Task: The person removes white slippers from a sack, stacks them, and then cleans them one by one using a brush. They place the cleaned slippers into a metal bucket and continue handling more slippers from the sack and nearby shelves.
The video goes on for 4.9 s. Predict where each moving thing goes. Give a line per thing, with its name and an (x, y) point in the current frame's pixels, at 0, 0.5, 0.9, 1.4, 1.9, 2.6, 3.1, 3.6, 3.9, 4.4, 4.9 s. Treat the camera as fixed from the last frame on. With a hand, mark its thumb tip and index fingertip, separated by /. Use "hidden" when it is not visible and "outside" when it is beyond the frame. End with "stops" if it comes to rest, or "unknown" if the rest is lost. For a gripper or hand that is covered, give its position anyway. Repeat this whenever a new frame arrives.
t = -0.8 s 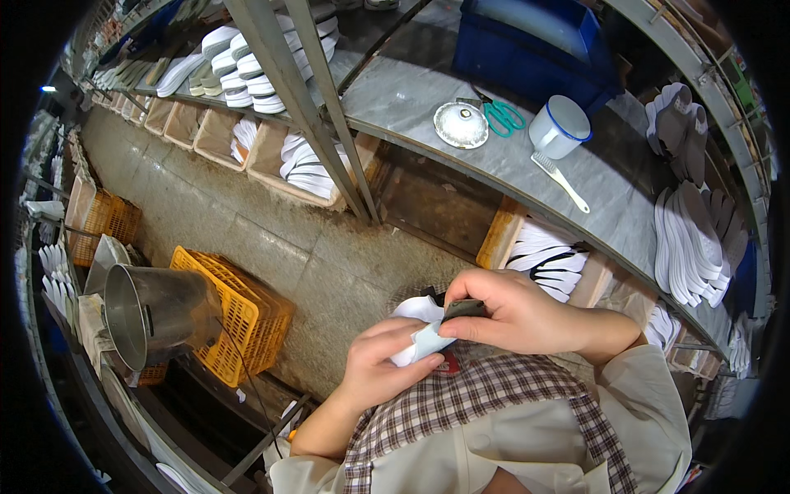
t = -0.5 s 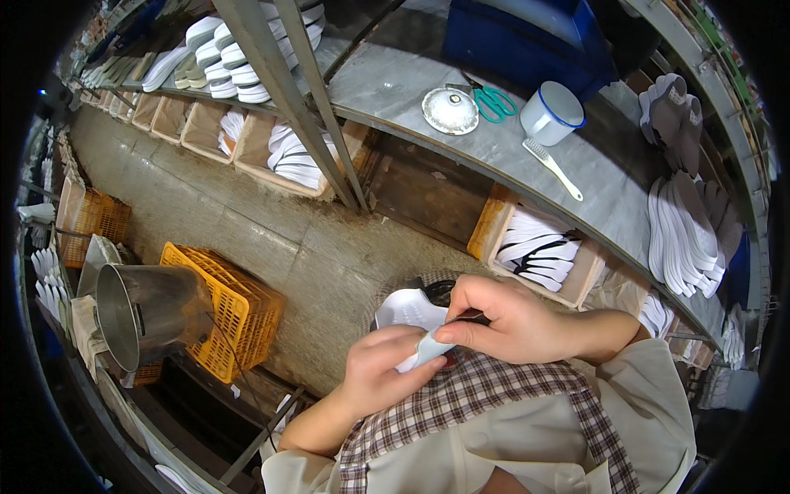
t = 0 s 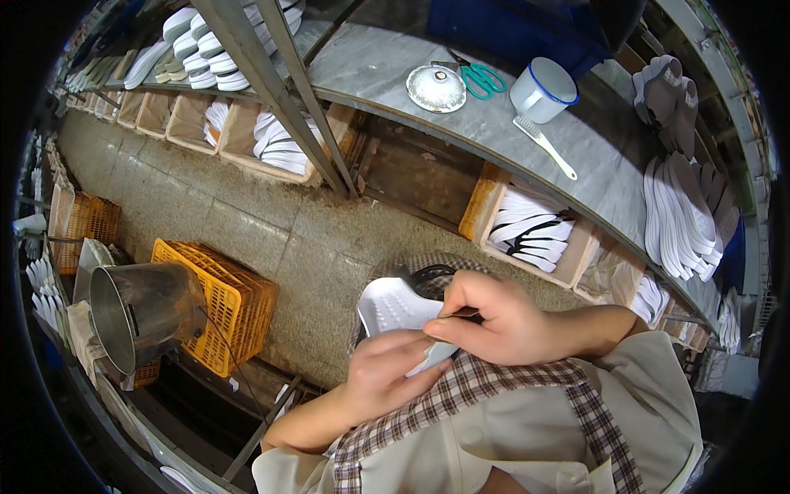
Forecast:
white slipper sole: (407, 321) (408, 316) (410, 314) (411, 316) (415, 319) (421, 329) (425, 331) (427, 325) (427, 322) (403, 285) (328, 221)
small dark-handled trimming knife: (460, 316) (459, 327) (465, 331) (468, 333) (479, 303) (471, 323) (475, 337) (491, 303) (488, 316) (550, 154) (506, 142)
left hand: (444, 368)/(441, 345) (437, 361)/(436, 337) (438, 364)/(437, 338) (440, 366)/(437, 340) (428, 366)/(422, 338) (444, 371)/(440, 349) (453, 366)/(451, 344) (445, 362)/(440, 337) (444, 361)/(439, 336) (390, 352)/(372, 315) (341, 287)/(312, 253)
right hand: (430, 332)/(450, 313) (431, 345)/(456, 321) (436, 350)/(460, 326) (434, 350)/(462, 328) (449, 326)/(462, 314) (442, 346)/(460, 326) (444, 357)/(468, 334) (461, 322)/(475, 308) (452, 339)/(468, 318) (549, 152)/(542, 147) (508, 138)/(503, 133)

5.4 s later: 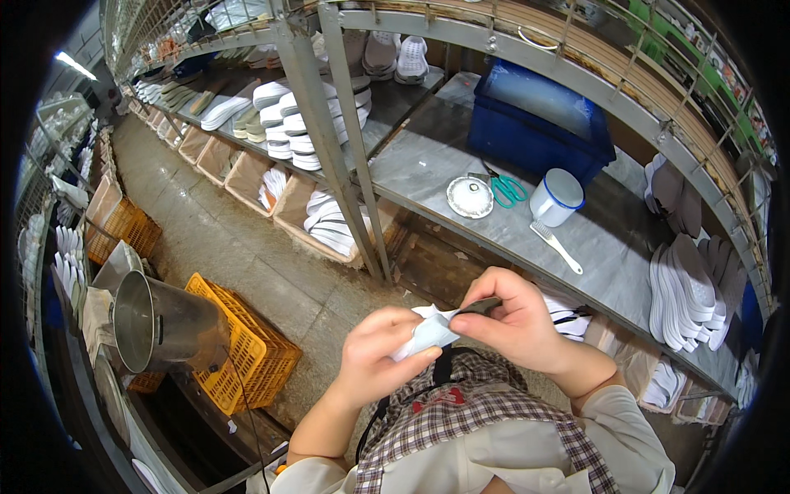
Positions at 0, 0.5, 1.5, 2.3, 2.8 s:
white slipper sole: (428, 329) (433, 337) (433, 332) (439, 342) (438, 334)
small dark-handled trimming knife: (479, 306) (481, 328) (480, 333) (483, 325) (482, 326)
left hand: (436, 352)/(431, 329) (447, 364)/(443, 345) stops
right hand: (458, 326)/(466, 305) (447, 339)/(467, 330) (450, 335)/(469, 330) stops

